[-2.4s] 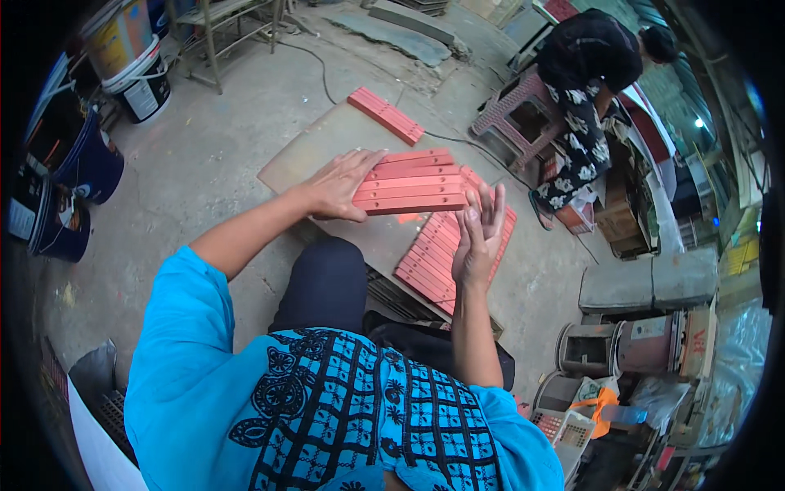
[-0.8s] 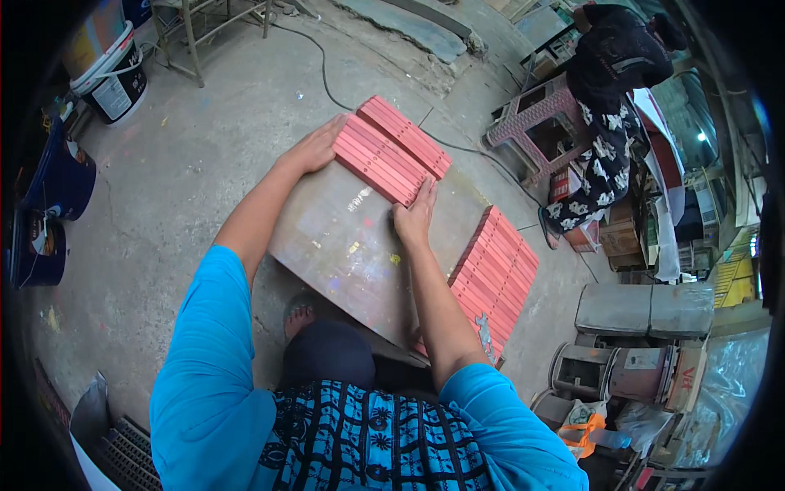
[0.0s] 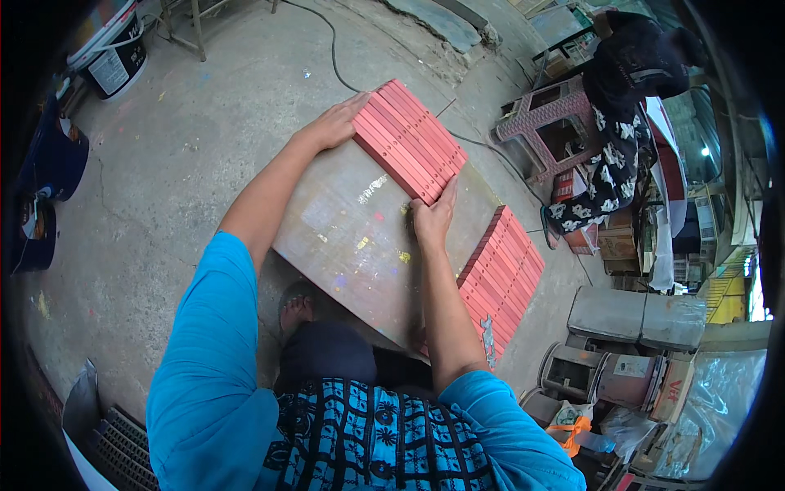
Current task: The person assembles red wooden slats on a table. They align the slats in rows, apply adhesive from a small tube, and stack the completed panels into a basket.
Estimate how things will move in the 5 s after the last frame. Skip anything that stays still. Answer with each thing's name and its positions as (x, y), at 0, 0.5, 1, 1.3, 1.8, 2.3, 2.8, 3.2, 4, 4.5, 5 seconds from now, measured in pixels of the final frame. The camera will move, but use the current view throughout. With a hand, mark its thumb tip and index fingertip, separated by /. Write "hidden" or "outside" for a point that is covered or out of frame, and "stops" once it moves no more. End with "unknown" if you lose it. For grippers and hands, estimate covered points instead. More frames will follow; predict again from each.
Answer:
paint-stained tabletop board: (395, 242) (395, 242) (395, 242) (395, 242) (395, 242) (395, 242) (406, 238) (399, 224) (414, 233) (431, 259) (431, 259)
left hand: (363, 118)/(368, 92) (371, 101)/(369, 85) (380, 97)/(375, 87) (378, 98)/(376, 89) (373, 95)/(372, 88) (348, 95)/(345, 83) (273, 174)/(267, 168) (254, 164)/(249, 163) (249, 162)/(241, 162) (399, 331)/(405, 294) (413, 353)/(426, 321)
right hand: (418, 200)/(458, 179) (440, 191)/(462, 178) (460, 175)/(466, 169) (464, 175)/(465, 167) (467, 179)/(468, 170) (476, 200)/(471, 194) (558, 337)/(571, 327) (516, 382)/(512, 375) (487, 369)/(483, 362) (461, 367)/(465, 363) (478, 368)/(483, 362)

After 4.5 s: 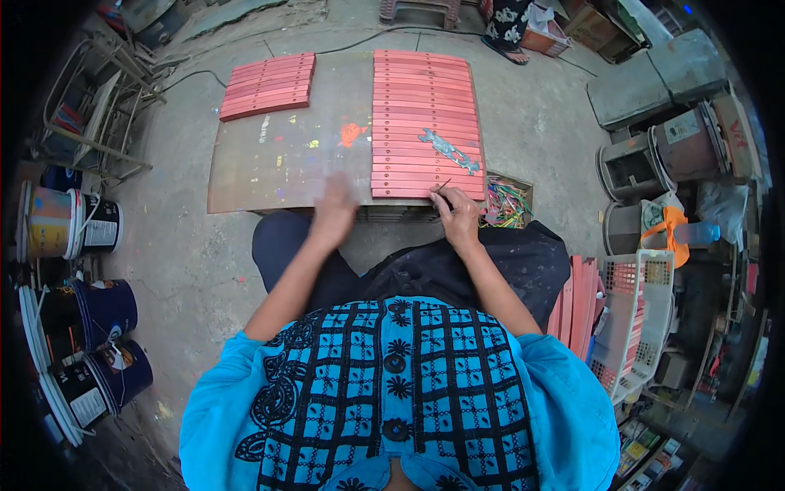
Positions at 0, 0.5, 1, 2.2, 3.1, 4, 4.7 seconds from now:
bunch of red wooden slats: hidden hidden hidden hidden (642, 314) (620, 310) (633, 315)
flattened silver adhesive tube: (449, 151) (449, 151) (449, 148) (486, 153) (454, 169) stops
left hand: (354, 202)/(342, 172) (379, 212)/(366, 178) (442, 200)/(440, 193) (436, 196)/(437, 185) (311, 161)/(305, 142) (280, 177)/(272, 155) (300, 169)/(290, 145)
right hand: (436, 198)/(439, 192) (454, 188)/(456, 180) (466, 164)/(475, 158) (502, 160)/(497, 166) (657, 284)/(661, 289) (631, 304)/(639, 317) (647, 292)/(652, 304)

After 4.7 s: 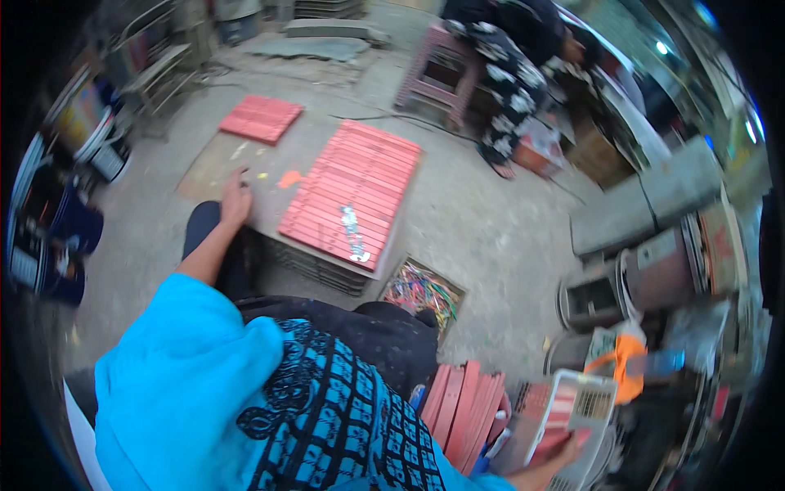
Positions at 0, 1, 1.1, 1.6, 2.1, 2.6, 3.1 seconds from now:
bunch of red wooden slats: (554, 444) (247, 112) (233, 127) (237, 186) (240, 175) (246, 153) (246, 156)
left hand: (244, 191)/(245, 169) (228, 200)/(253, 103) (211, 199)/(232, 121) (212, 206)/(231, 167) (216, 188)/(215, 152) (224, 160)/(223, 132) (223, 131)/(231, 125)
right hand: (575, 421)/(582, 435) (249, 121)/(340, 52) (229, 134)/(301, 76) (259, 215)/(274, 174) (254, 200)/(260, 164) (259, 177)/(273, 147) (279, 145)/(297, 141)

